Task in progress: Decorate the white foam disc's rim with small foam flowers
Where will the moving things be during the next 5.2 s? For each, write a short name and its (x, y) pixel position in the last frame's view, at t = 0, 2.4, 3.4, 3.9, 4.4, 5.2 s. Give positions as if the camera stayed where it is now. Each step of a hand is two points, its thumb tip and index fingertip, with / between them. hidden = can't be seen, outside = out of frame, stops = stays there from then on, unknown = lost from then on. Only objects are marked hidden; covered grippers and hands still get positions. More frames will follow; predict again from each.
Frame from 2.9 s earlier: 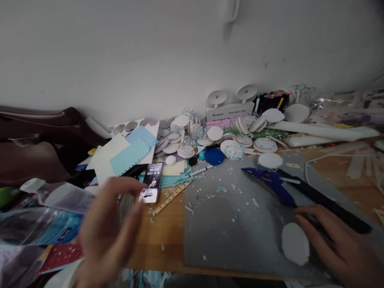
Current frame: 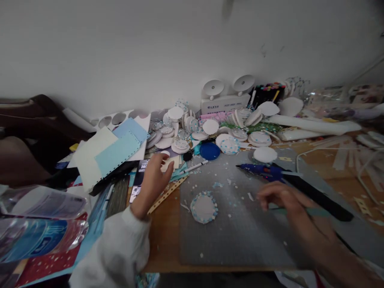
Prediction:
teal tweezers: (300, 211) (259, 219) (255, 233) hidden hidden (258, 230)
white earbud case: (165, 154) (217, 206) (207, 221) (182, 217) (196, 208) (205, 208)
white earbud: hidden (177, 212) (199, 226) (177, 223) (191, 215) hidden
left hand: (168, 165)/(163, 157) (174, 219)/(172, 210) (208, 246)/(193, 210) (183, 234)/(172, 210) (199, 223)/(186, 199) (204, 223)/(198, 202)
right hand: (282, 192)/(262, 201) (219, 218)/(219, 207) (227, 251)/(224, 224) unknown

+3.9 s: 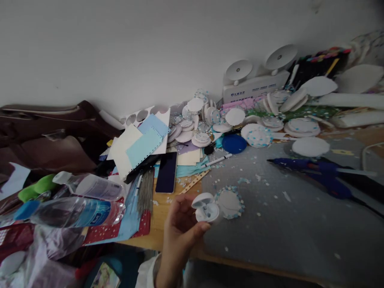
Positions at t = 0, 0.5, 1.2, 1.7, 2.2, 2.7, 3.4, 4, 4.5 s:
white foam disc with flower-trimmed rim: (229, 202) (229, 202) (229, 202) (229, 202) (231, 205) (227, 194) (231, 199) (233, 202) (233, 203)
teal tweezers: hidden hidden (299, 234) (350, 233) outside (280, 183) (269, 195) (275, 193) (269, 196)
white earbud case: (206, 209) (219, 201) (230, 203) (187, 151) stops
white earbud: (200, 214) (215, 208) hidden hidden hidden hidden hidden hidden hidden
left hand: (208, 226)/(195, 201) (224, 216)/(209, 192) (229, 217)/(222, 196) (186, 151)/(185, 149) (233, 214)/(225, 177) (236, 219)/(226, 185) (240, 228)/(235, 191) (241, 230)/(236, 193) (240, 235)/(236, 193)

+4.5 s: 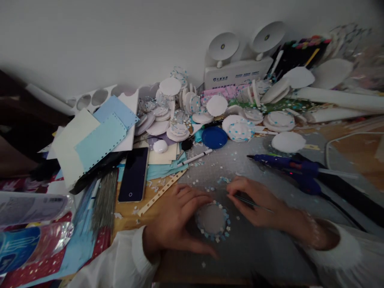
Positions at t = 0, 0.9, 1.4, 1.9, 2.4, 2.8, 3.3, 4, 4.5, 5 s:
teal tweezers: (251, 203) (259, 192) (253, 198) (252, 201) (250, 199) (253, 192) (249, 198) (247, 195) (283, 191) outside
small blue foam flower: hidden (219, 186) (214, 193) (213, 194) (212, 195) hidden hidden hidden hidden hidden
left hand: (220, 258)/(216, 203) (211, 195)/(213, 196) (217, 201)/(216, 196) (217, 202)/(215, 200) (214, 199)/(213, 200) (211, 199)/(211, 201) (214, 203)/(213, 205) (215, 205)/(213, 208) (216, 206)/(215, 210) (218, 216)/(221, 217)
right hand: (234, 196)/(231, 197) (242, 188)/(249, 181) (237, 194)/(243, 187) (234, 197)/(242, 190) (235, 199)/(242, 189) (241, 193)/(242, 193) (232, 198)/(239, 190) (233, 195)/(239, 190) (265, 190)/(284, 187) outside

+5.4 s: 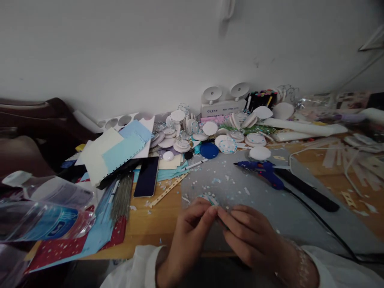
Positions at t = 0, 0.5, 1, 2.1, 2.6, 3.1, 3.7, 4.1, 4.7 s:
teal tweezers: (223, 224) (223, 238) (193, 215) (193, 201) stops
blue hot glue gun: (261, 170) (261, 170) (261, 170) (241, 176) (242, 176) (240, 175) (239, 175) (240, 175) (250, 165)
small blue foam flower: hidden hidden (190, 192) (205, 185) (206, 190) stops
left hand: (218, 209)/(222, 224) (207, 204)/(211, 217) (193, 198)/(196, 212) (201, 187)/(202, 203) (202, 189)/(204, 207) stops
right hand: (235, 237)/(224, 241) (231, 233)/(213, 225) unknown

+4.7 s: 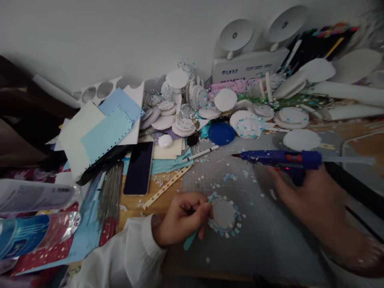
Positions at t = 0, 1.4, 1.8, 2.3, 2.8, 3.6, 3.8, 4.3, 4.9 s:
teal tweezers: (199, 222) (299, 186) (263, 180) (255, 185) (255, 186) (253, 185) (252, 185) (254, 184) (280, 172)
blue hot glue gun: (285, 161) (303, 173) stops
small blue foam flower: (214, 194) (249, 182) (231, 195) (227, 203) (226, 203) (226, 202) (226, 202) (226, 202) hidden
left hand: (212, 204)/(210, 223) (218, 199)/(218, 199) (216, 205)/(218, 206) (215, 202)/(216, 206) stops
right hand: (272, 170)/(290, 167) (263, 185)/(267, 187) (253, 180)/(254, 184) (245, 186)/(248, 189) (243, 187)/(247, 190) (245, 184)/(247, 189) (243, 186)/(246, 189) (244, 185)/(246, 188) (260, 171)/(264, 172)

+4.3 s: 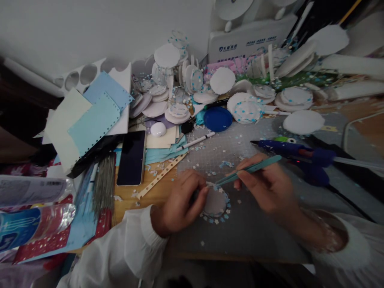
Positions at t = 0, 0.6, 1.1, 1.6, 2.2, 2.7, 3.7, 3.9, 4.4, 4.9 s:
white foam disc with flower-trimmed rim: (214, 202) (215, 205) (220, 206) (215, 204) (204, 214) (201, 218) (213, 204) stops
teal tweezers: (249, 170) (276, 157) (293, 156) (305, 162) (237, 156) (225, 149) (252, 184) (247, 187) stops
left hand: (206, 189)/(207, 196) (207, 189)/(208, 194) (210, 195)/(217, 193) (213, 226)/(215, 189) (204, 230)/(203, 203) (203, 234)/(198, 206) (205, 186)/(206, 178) (204, 187)/(205, 183) (200, 187)/(203, 186) (203, 187)/(207, 188)
right hand: (238, 172)/(240, 174) (255, 156)/(260, 157) (263, 159)/(268, 153) (270, 161)/(281, 161) (221, 156)/(223, 159) (208, 148)/(213, 152) (238, 186)/(249, 190) (234, 190)/(242, 193) (237, 184)/(249, 190) (236, 187)/(246, 190)

